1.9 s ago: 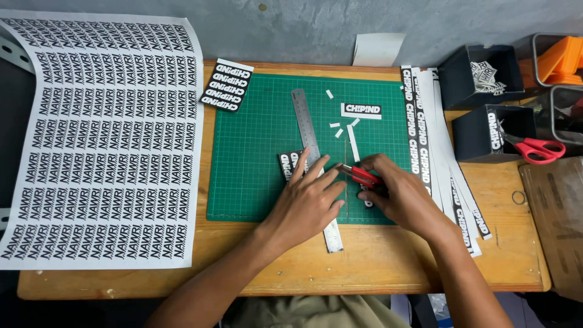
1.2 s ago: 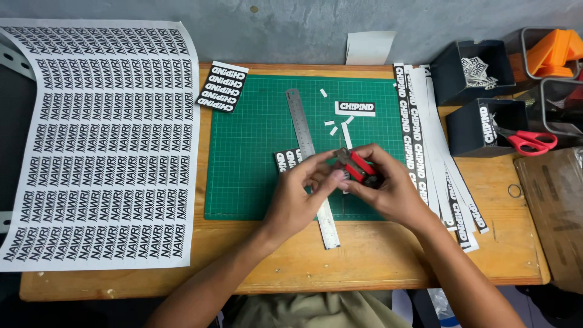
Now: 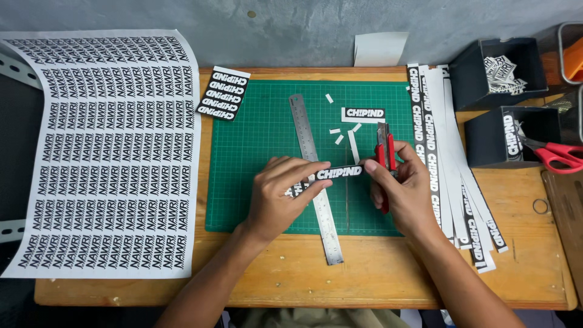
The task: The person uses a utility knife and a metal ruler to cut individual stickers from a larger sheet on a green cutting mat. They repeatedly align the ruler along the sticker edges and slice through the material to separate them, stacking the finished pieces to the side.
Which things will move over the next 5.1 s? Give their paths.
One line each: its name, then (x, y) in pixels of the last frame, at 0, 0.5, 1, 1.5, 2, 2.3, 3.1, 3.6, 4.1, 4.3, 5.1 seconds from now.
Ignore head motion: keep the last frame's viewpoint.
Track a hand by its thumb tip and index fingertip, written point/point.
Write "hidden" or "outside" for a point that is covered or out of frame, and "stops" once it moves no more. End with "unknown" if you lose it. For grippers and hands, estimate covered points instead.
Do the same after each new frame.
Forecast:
red utility knife: (384, 155) (388, 152) (517, 143) outside outside (434, 157) (359, 172) (355, 173) stops
black CHIPIND sticker: (339, 172) (340, 173) (415, 157) (510, 138) (530, 139) (539, 141) stops
left hand: (329, 179)/(332, 163) (333, 182)/(335, 166) (432, 164)/(441, 151) (537, 144)/(540, 137) (518, 162)/(525, 153) (389, 179)/(399, 162) (325, 201)/(323, 158) (336, 207)/(316, 146) (331, 217)/(315, 155) (332, 217)/(313, 154) (328, 205)/(312, 148)
right hand: (367, 166)/(376, 155) (363, 169)/(379, 148) (478, 153)/(518, 136) outside outside (412, 166)/(434, 151) (352, 185)/(358, 172) (347, 188)/(353, 173) stops

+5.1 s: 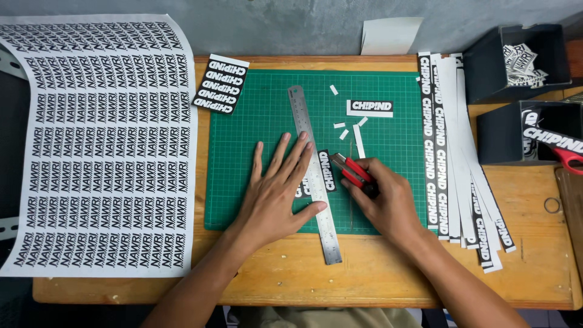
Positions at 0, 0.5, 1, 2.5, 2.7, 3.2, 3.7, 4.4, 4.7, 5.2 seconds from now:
red utility knife: (354, 171) (352, 171) (354, 171) (368, 153) (368, 153) (361, 152) (329, 169) (331, 207) (344, 216) (342, 148)
left hand: (327, 205)/(312, 145) (332, 214)/(311, 144) (330, 215)/(312, 144) (329, 216)/(318, 178) (328, 215)/(317, 179) (329, 214)/(315, 178) (324, 219)/(314, 177) (312, 199)/(315, 184) (325, 215)/(313, 186) (326, 216)/(310, 177)
right hand: (347, 185)/(352, 170) (346, 186)/(352, 171) (346, 185)/(351, 170) (352, 169)/(361, 160) (355, 167)/(363, 152) (360, 175)/(361, 141) (330, 190)/(332, 156) (335, 228)/(335, 187) (343, 243)/(347, 197) (347, 168)/(349, 150)

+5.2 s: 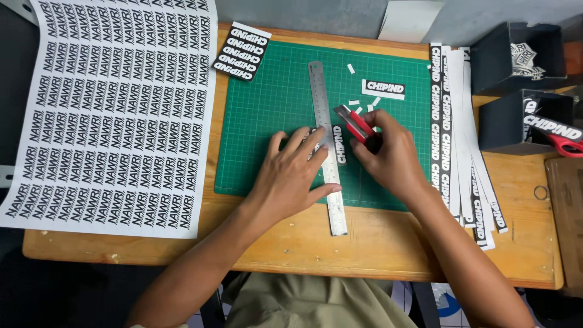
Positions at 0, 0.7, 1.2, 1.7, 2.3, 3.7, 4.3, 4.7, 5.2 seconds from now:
red utility knife: (356, 126) (358, 131) (365, 123) (350, 146) (378, 129) (393, 134) (409, 129) (445, 121) outside
black CHIPIND sticker: (340, 145) (340, 150) (339, 149) (338, 154) (357, 134) (342, 150) (342, 153) (350, 144) (471, 128)
left hand: (338, 188)/(325, 150) (332, 187)/(330, 146) (332, 187)/(330, 146) (332, 186)/(329, 150) (334, 184)/(332, 148) (340, 155)/(342, 136) (348, 157)/(350, 144) (383, 154)/(395, 144) (547, 138)/(560, 122)
right hand: (359, 145)/(363, 127) (348, 146)/(359, 130) (345, 146)/(359, 125) (345, 166)/(354, 144) (358, 154)/(373, 134) (358, 148)/(379, 141) (371, 147)/(396, 130) (412, 132)/(435, 123) outside

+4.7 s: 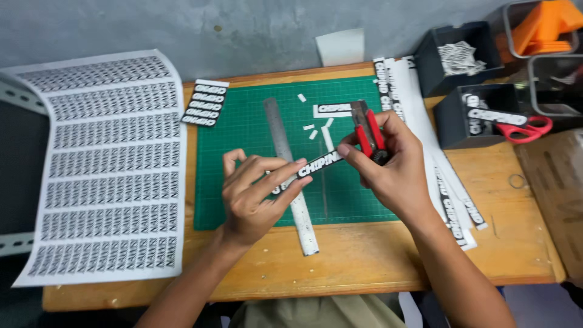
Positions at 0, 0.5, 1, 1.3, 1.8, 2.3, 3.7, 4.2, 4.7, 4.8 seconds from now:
red utility knife: (368, 133) (549, 96) (511, 93) (365, 137) (304, 185) (329, 174) (344, 156) (329, 169) (330, 173) (327, 177)
metal ruler: (290, 175) (290, 175) (290, 175) (290, 175) (292, 169) (314, 152) (318, 152) (300, 162) (285, 142) (288, 150)
small black CHIPIND sticker sheet: (280, 185) (280, 185) (280, 185) (280, 185) (277, 173) (283, 173) (287, 176) (296, 170) stops
black CHIPIND sticker: (318, 164) (461, 120) (489, 119) (505, 118) stops
left hand: (306, 175)/(308, 165) (470, 130)/(474, 114) (433, 140)/(437, 115) (306, 150)/(315, 126) (278, 191)/(266, 153) (279, 194)/(267, 159) (287, 190)/(287, 159) (286, 181)/(282, 157) (296, 181)/(290, 184) (296, 179)/(290, 183)
right hand: (342, 148)/(360, 136) (513, 105)/(550, 99) (483, 101)/(511, 95) (368, 156)/(377, 135) (299, 205)/(314, 186) (337, 190)/(341, 171) (338, 175)/(342, 167) (318, 190)/(321, 182) (307, 187)/(312, 179) (306, 192)/(312, 182)

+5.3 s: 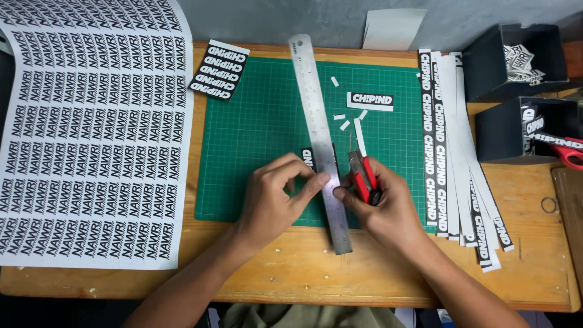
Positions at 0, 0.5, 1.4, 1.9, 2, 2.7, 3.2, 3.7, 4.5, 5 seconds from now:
red utility knife: (363, 178) (343, 182) (352, 162) (355, 163) (356, 163) (372, 151) (375, 149) (374, 148) (379, 145) (378, 145)
metal ruler: (322, 148) (318, 170) (322, 167) (323, 160) stops
left hand: (326, 175)/(314, 183) (321, 190)/(319, 144) (334, 216)/(323, 139) stops
right hand: (340, 193)/(349, 185) (331, 198)/(343, 190) (340, 172)/(352, 162) (341, 172)/(354, 165) (341, 172)/(357, 169) (348, 161)/(358, 158) (354, 159)/(361, 156) (351, 160)/(359, 157) (361, 161)/(369, 157) (361, 161)/(371, 159)

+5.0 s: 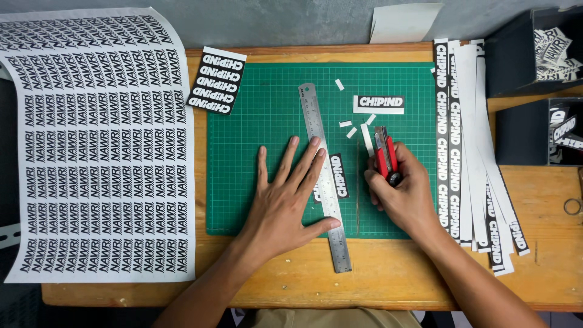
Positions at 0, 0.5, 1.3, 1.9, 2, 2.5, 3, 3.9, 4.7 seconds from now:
red utility knife: (386, 155) (385, 155) (384, 155) (384, 156) (384, 156) (385, 154) (351, 173) (334, 171) (374, 208)
black CHIPIND sticker: hidden hidden hidden hidden hidden hidden hidden (334, 179) (412, 203)
left hand: (342, 224)/(324, 150) (342, 222)/(325, 151) (341, 223)/(325, 151) (341, 223)/(325, 151) (340, 223)/(323, 151) (340, 225)/(327, 180) (339, 226)/(324, 186) (331, 226)/(323, 195) (336, 226)/(324, 170)
right hand: (368, 171)/(379, 170) (368, 171)/(377, 170) (367, 172)/(377, 171) (359, 169)/(378, 173) (360, 169)/(372, 169) (360, 167)/(371, 166) (350, 191)/(354, 156) (345, 194)/(339, 157) (373, 228)/(376, 202)

